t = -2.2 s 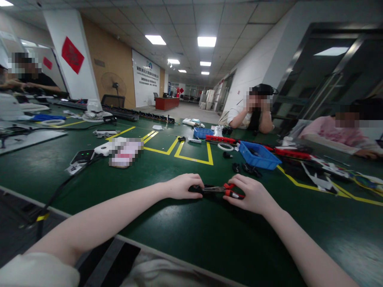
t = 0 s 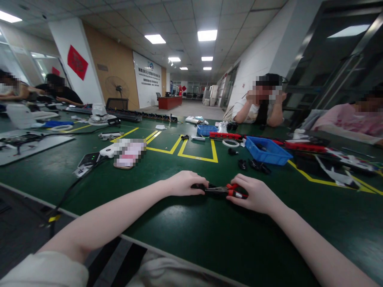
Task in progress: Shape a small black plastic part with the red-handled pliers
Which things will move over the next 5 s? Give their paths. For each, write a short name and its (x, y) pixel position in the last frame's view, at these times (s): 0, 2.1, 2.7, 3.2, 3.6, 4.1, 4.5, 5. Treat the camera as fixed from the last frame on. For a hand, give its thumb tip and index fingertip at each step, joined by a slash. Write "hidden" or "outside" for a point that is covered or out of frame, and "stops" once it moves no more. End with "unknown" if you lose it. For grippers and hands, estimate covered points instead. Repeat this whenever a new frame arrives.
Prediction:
red-handled pliers: (227, 191) (236, 191) (236, 188) (234, 181) (236, 181) (227, 187) stops
small black plastic part: (200, 187) (209, 193) (208, 188) (206, 186) (206, 184) stops
left hand: (203, 194)/(207, 189) (208, 192)/(206, 195) (200, 183)/(206, 184) (204, 186)/(205, 187) (203, 190)/(207, 186) stops
right hand: (229, 196)/(231, 189) (243, 198)/(238, 180) (244, 193)/(239, 178) (239, 187)/(240, 180) (241, 187)/(242, 178) (234, 193)/(234, 176) (233, 193)/(232, 177) (234, 195)/(233, 182)

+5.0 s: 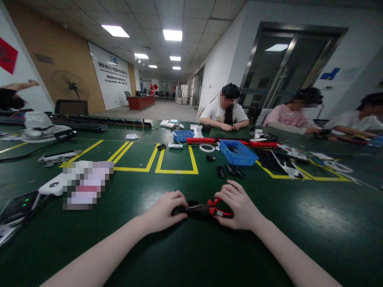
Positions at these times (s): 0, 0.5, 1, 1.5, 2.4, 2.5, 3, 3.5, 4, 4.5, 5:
left hand: (186, 216)/(188, 211) (185, 215)/(186, 209) (241, 239)/(242, 221) (258, 216)/(253, 207) (185, 208)/(191, 205) (184, 209)/(189, 207) (183, 209)/(185, 209) stops
right hand: (217, 213)/(214, 198) (216, 213)/(215, 199) (221, 202)/(215, 197) (224, 197)/(220, 196) (217, 211)/(214, 195) (217, 211)/(214, 194) (216, 210)/(214, 193) (215, 214)/(213, 196) stops

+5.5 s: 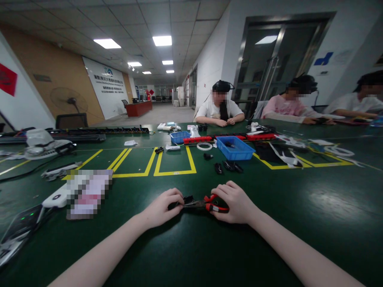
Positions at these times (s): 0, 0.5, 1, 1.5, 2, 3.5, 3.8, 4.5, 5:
left hand: (181, 207)/(184, 209) (182, 206)/(183, 208) (183, 215)/(183, 208) (183, 214)/(183, 208) (183, 214)/(183, 208) (183, 214)/(183, 207) (183, 214)/(183, 207) (183, 205)/(185, 207) (183, 206)/(181, 209)

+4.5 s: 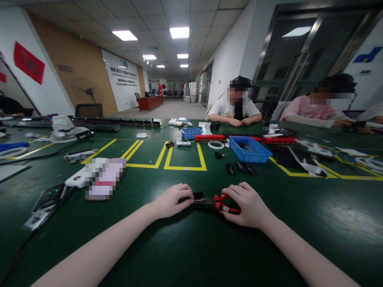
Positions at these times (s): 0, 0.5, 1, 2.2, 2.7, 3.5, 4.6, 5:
left hand: (193, 201)/(195, 204) (193, 202)/(191, 204) (192, 201)/(193, 205) (191, 213)/(192, 205) stops

